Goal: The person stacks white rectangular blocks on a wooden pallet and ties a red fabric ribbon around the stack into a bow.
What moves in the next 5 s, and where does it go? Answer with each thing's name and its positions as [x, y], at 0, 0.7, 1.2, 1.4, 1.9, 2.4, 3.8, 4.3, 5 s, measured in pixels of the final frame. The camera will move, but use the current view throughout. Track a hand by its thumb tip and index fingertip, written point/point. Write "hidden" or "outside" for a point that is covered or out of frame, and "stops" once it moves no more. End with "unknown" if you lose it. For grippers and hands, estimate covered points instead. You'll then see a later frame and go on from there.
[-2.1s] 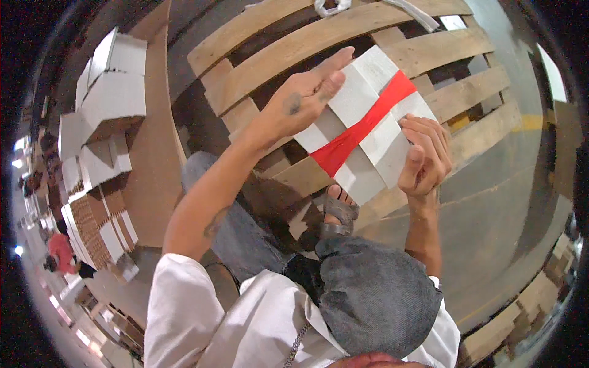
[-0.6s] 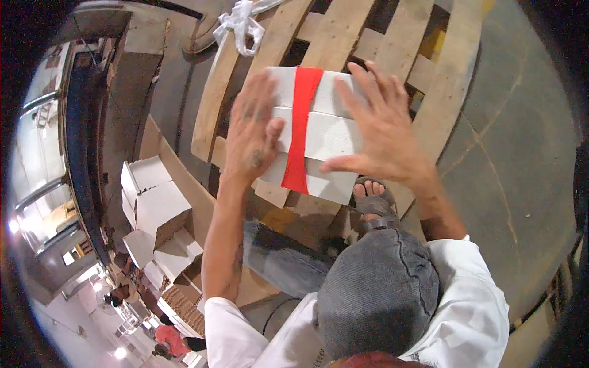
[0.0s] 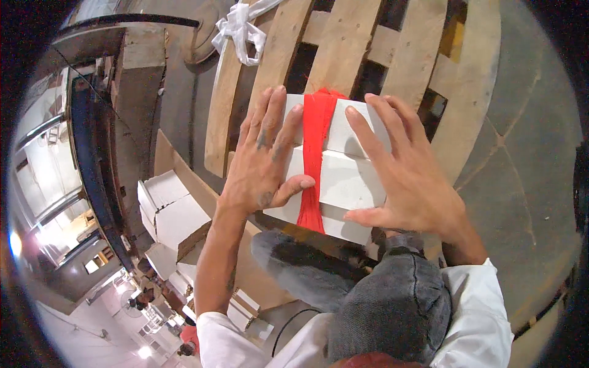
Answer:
bundle of white blocks tied with red ribbon: [322, 166] [326, 161] [322, 164] [319, 157] [317, 155] [311, 154] [320, 169] [331, 169] [321, 178]
left hand: [317, 180]/[300, 105] [317, 192]/[296, 103] [231, 131]/[268, 109] [251, 123]/[284, 106] [275, 224]/[269, 195] [277, 209]/[269, 185] [293, 193]/[276, 95] [302, 172]/[298, 92] [215, 206]/[215, 203]
right hand: [358, 209]/[355, 112] [358, 216]/[350, 113] [433, 142]/[426, 104] [409, 130]/[397, 95] [397, 123]/[388, 99] [433, 100]/[424, 75] [374, 197]/[370, 96] [388, 181]/[360, 92] [461, 110]/[472, 51]

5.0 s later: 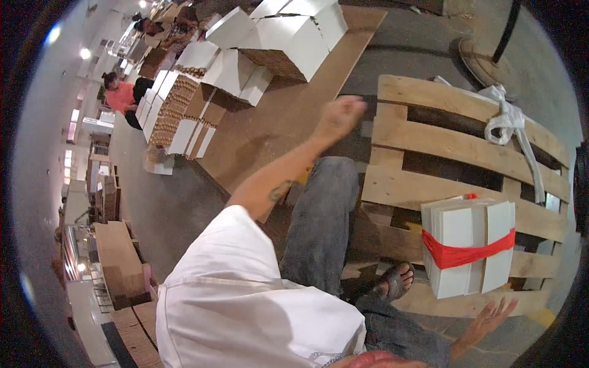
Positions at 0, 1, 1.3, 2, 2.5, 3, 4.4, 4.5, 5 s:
white rectangular cardboard block: hidden hidden hidden [460, 319] [440, 302] [438, 314] [436, 289] stops
left hand: [362, 108]/[360, 104] [269, 90]/[265, 86] [256, 96]/[254, 95] [437, 301]/[452, 270] [471, 255]/[486, 209] [472, 241]/[488, 200] [490, 233]/[485, 215] [487, 244]/[487, 215] [441, 279]/[468, 214]
right hand: [494, 304]/[515, 300] [426, 330]/[443, 326] [424, 341]/[439, 339] [447, 333]/[452, 314] [401, 315]/[450, 306] [425, 334]/[438, 308] [423, 305]/[459, 295] [422, 305]/[457, 292] [421, 306]/[457, 290]

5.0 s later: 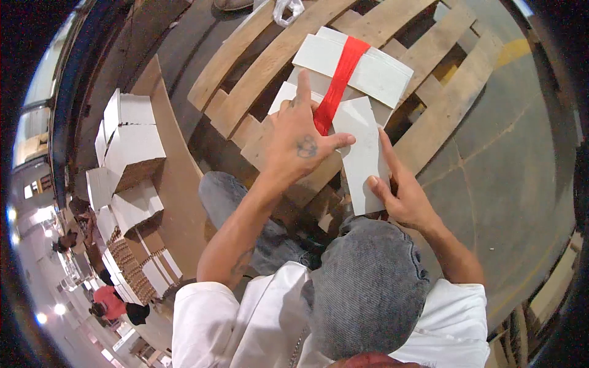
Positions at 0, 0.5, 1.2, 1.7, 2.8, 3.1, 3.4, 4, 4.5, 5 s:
bundle of white blocks tied with red ribbon: [341, 87] [339, 90] [336, 90] [338, 94] [345, 96] [345, 100] stops
white rectangular cardboard block: [363, 155] [360, 155] [361, 153] [359, 155] [357, 161] [361, 157] [362, 154] [367, 145] [362, 143] [364, 138]
left hand: [350, 142]/[298, 81] [345, 137]/[307, 90] [334, 116]/[320, 98] [329, 99]/[331, 103] [336, 124]/[326, 109] [337, 123]/[329, 110] [333, 127]/[325, 109] [335, 131]/[328, 111] [304, 54]/[317, 62] [310, 59]/[305, 51]
right hand: [372, 178]/[383, 128] [367, 182]/[383, 130] [363, 189]/[384, 131] [363, 189]/[379, 130] [360, 194]/[370, 137] [370, 187]/[372, 131] [375, 173]/[379, 139] [388, 148]/[402, 133] [437, 140]/[425, 106] [423, 132]/[422, 103]

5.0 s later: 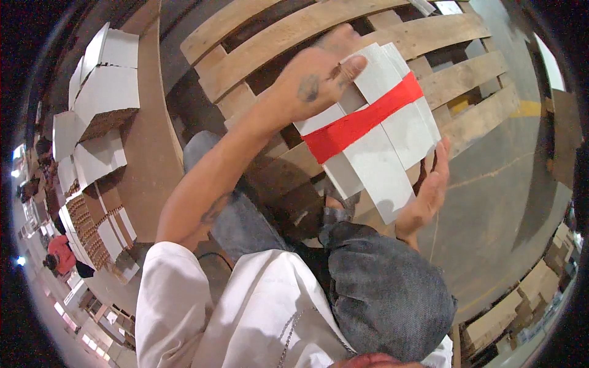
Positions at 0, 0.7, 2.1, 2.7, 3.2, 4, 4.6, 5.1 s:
bundle of white blocks tied with red ribbon: [368, 118] [366, 119] [357, 122] [365, 116] [362, 116] [363, 117] [368, 118] [326, 106]
white rectangular cardboard block: [375, 159] [358, 147] [351, 140] [350, 131] [347, 131] [345, 130] [352, 129] [305, 119]
left hand: [362, 62]/[354, 45] [325, 142]/[326, 97] [356, 30]/[369, 29] [316, 135]/[347, 49] [307, 119]/[317, 68] [297, 78]/[313, 62] [369, 33]/[363, 35] [283, 24]/[306, 41]
right hand: [438, 179]/[444, 147] [358, 184]/[383, 143] [410, 193]/[433, 135] [362, 199]/[417, 129] [358, 205]/[424, 135] [372, 195]/[438, 144] [411, 158]/[437, 124] [328, 174]/[333, 165]

